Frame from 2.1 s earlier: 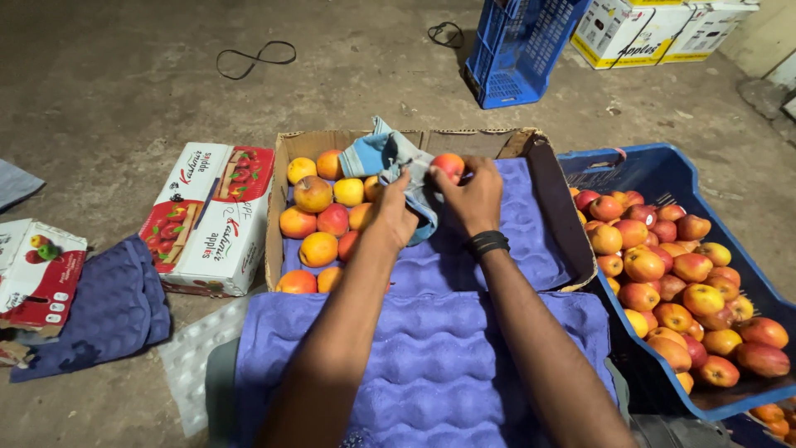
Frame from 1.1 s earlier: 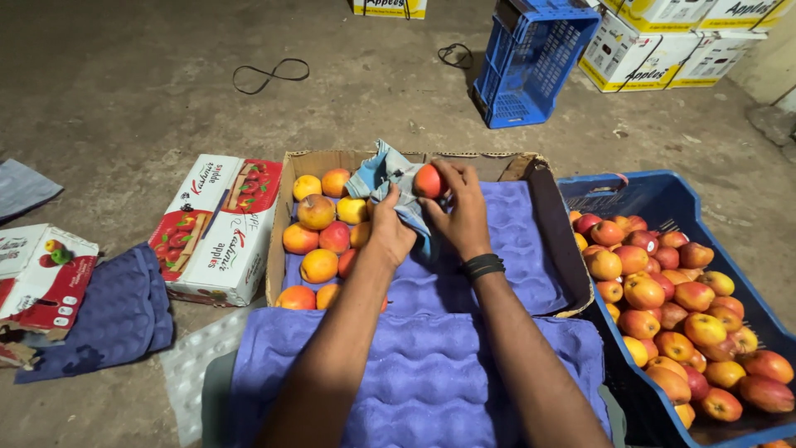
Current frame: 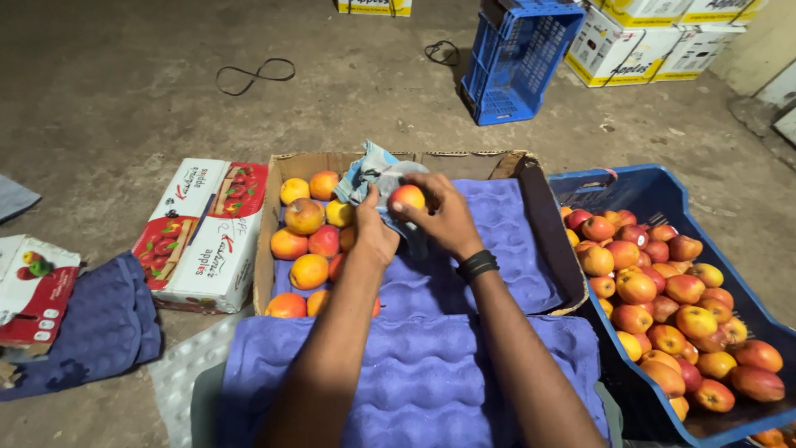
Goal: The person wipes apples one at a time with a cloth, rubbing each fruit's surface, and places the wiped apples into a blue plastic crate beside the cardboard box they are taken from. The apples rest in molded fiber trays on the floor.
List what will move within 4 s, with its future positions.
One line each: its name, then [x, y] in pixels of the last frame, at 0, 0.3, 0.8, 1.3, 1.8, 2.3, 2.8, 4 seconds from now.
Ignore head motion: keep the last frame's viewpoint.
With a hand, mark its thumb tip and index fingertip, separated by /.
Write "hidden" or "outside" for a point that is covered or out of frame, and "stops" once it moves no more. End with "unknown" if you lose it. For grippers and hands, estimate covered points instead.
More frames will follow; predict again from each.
blue checked cloth: [378, 182] [379, 184] [388, 185] [382, 185] [384, 183] [381, 178] [381, 174] [404, 195]
red apple: [407, 200] [423, 190] [434, 183] [417, 189] [432, 181] [404, 209] [400, 201] [657, 203]
left hand: [371, 183]/[393, 177] [380, 181]/[399, 176] [389, 180]/[404, 176] [381, 182]/[403, 174] [385, 179]/[405, 173] [370, 185]/[392, 179] [374, 179]/[395, 178] [400, 187]/[413, 188]
right hand: [401, 209]/[410, 178] [406, 204]/[419, 173] [416, 197]/[434, 168] [409, 205]/[423, 170] [412, 201]/[444, 167] [398, 232]/[403, 191] [398, 222]/[407, 181] [601, 190]/[540, 134]

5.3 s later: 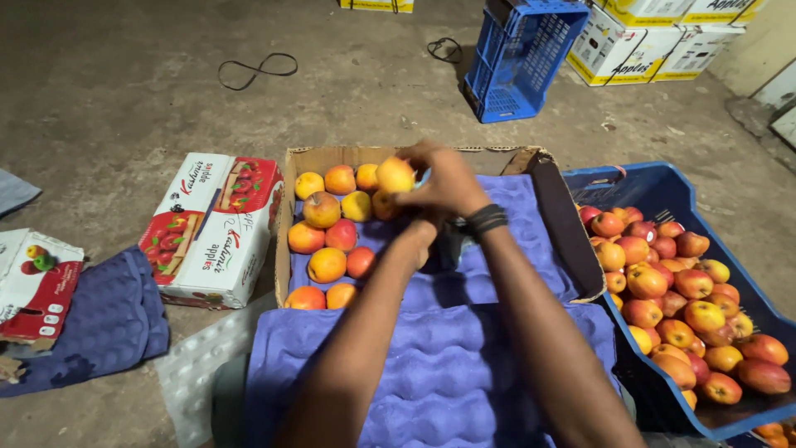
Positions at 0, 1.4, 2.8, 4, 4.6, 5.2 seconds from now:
blue checked cloth: [448, 241] [413, 193] [414, 193] [417, 190] [420, 177] [427, 198]
yellow-red apple: [396, 175] [428, 195] [438, 194] [445, 186] [424, 198] [492, 171]
left hand: [431, 193]/[447, 193] [395, 181]/[416, 173] [397, 180]/[422, 174] [405, 174]/[425, 170] [394, 176]/[417, 174] [417, 176]/[426, 175]
right hand: [397, 200]/[400, 161] [431, 200]/[436, 174] [427, 212]/[445, 170] [431, 204]/[452, 162] [415, 215]/[421, 173] [465, 177]/[503, 144]

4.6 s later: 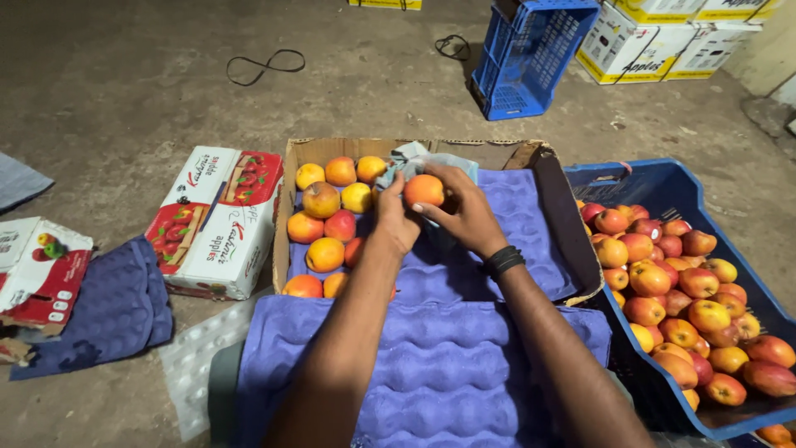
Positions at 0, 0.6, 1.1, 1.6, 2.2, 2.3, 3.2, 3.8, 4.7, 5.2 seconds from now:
blue checked cloth: [423, 172] [428, 193] [425, 171] [421, 179] [414, 191] [424, 194] [413, 190] [417, 189] [417, 172] [428, 171]
yellow-red apple: [424, 192] [492, 165] [430, 199] [430, 201] [442, 182] [454, 176] [441, 188] [453, 170] [430, 185] [420, 193]
left hand: [397, 170]/[419, 169] [419, 170]/[429, 170] [400, 173]/[423, 173] [404, 178]/[425, 180] [405, 172]/[422, 166] [406, 178]/[426, 173] [407, 175]/[425, 172] [407, 169]/[429, 165] [404, 168]/[422, 165] [400, 171]/[425, 172]
right hand: [415, 209]/[422, 166] [465, 170]/[504, 137] [422, 219]/[431, 172] [421, 215]/[428, 179] [429, 203]/[449, 162] [434, 194]/[462, 153] [429, 199]/[449, 170] [438, 186]/[463, 150] [423, 206]/[435, 164] [413, 213]/[419, 168]

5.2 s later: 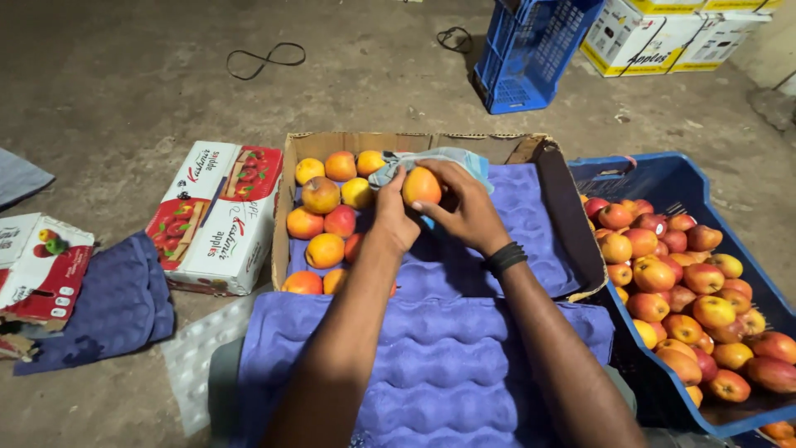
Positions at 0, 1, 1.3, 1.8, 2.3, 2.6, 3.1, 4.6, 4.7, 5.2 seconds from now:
blue checked cloth: [429, 165] [423, 170] [414, 170] [421, 172] [408, 176] [419, 182] [411, 179] [422, 166] stops
yellow-red apple: [422, 188] [435, 186] [430, 179] [426, 194] [436, 180] [455, 170] [443, 177] [430, 180] [435, 183] [433, 194]
right hand: [414, 208]/[420, 162] [421, 201]/[436, 166] [428, 200]/[435, 161] [423, 210]/[427, 167] [428, 195]/[440, 163] [443, 184]/[463, 149] [431, 191]/[448, 153] [420, 211]/[434, 156] [419, 204]/[434, 161] [418, 212]/[428, 174]

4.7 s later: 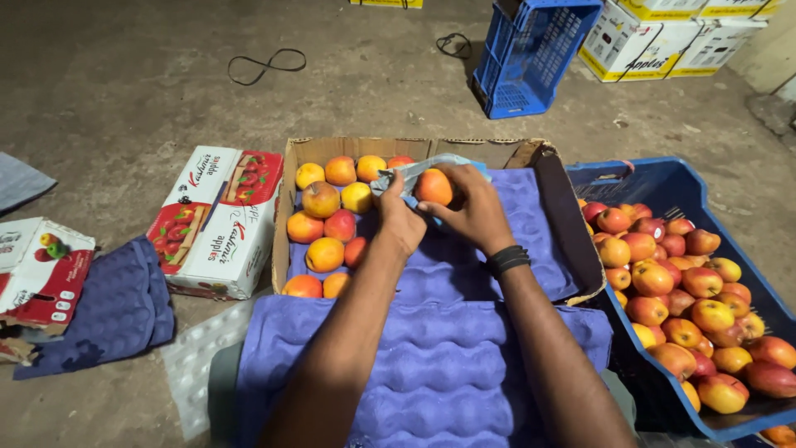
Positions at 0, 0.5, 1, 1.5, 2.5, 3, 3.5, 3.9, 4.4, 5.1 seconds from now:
blue checked cloth: [420, 174] [422, 174] [419, 177] [414, 185] [411, 181] [412, 184] [441, 182] [449, 209] [475, 211] [452, 222]
yellow-red apple: [434, 188] [432, 198] [429, 195] [460, 170] [443, 178] [451, 183] [672, 172] [684, 250] stops
orange-yellow apple: [384, 195] [384, 195] [384, 195] [384, 195] [384, 195] [384, 195] [384, 195] [384, 195] [391, 198] [469, 166]
left hand: [394, 168]/[414, 164] [395, 176]/[418, 173] [387, 177]/[410, 169] [389, 174]/[421, 168] [387, 175]/[415, 168] [403, 173]/[425, 170] [397, 162]/[422, 160] [431, 185]/[434, 187] [453, 221]/[456, 217] [427, 188]/[440, 188]
right hand: [418, 209]/[433, 166] [417, 216]/[427, 178] [424, 194]/[430, 160] [438, 179]/[463, 159] [430, 200]/[444, 162] [439, 200]/[456, 149] [613, 155]/[635, 162] [493, 156]/[527, 119] [384, 205]/[382, 177] [458, 184]/[471, 149]

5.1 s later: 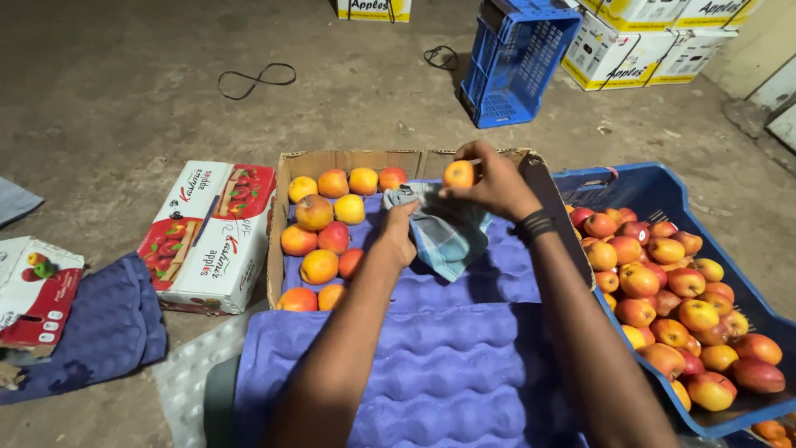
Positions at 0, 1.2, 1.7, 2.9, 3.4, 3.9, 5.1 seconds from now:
blue checked cloth: [444, 230] [423, 232] [421, 229] [421, 230] [418, 217] [419, 217] [419, 229]
orange-yellow apple: [459, 175] [417, 211] [417, 205] [417, 213] [431, 187] [418, 204] [426, 201]
left hand: [419, 198]/[431, 197] [390, 196]/[420, 192] [385, 192]/[413, 189] [382, 187]/[407, 182] [386, 180]/[413, 174] [387, 181]/[412, 178] [396, 183]/[420, 180]
right hand: [449, 194]/[460, 159] [420, 205]/[427, 185] [420, 205]/[425, 179] [408, 233]/[409, 195] [421, 209]/[446, 166] [407, 226]/[416, 182] [420, 222]/[425, 177]

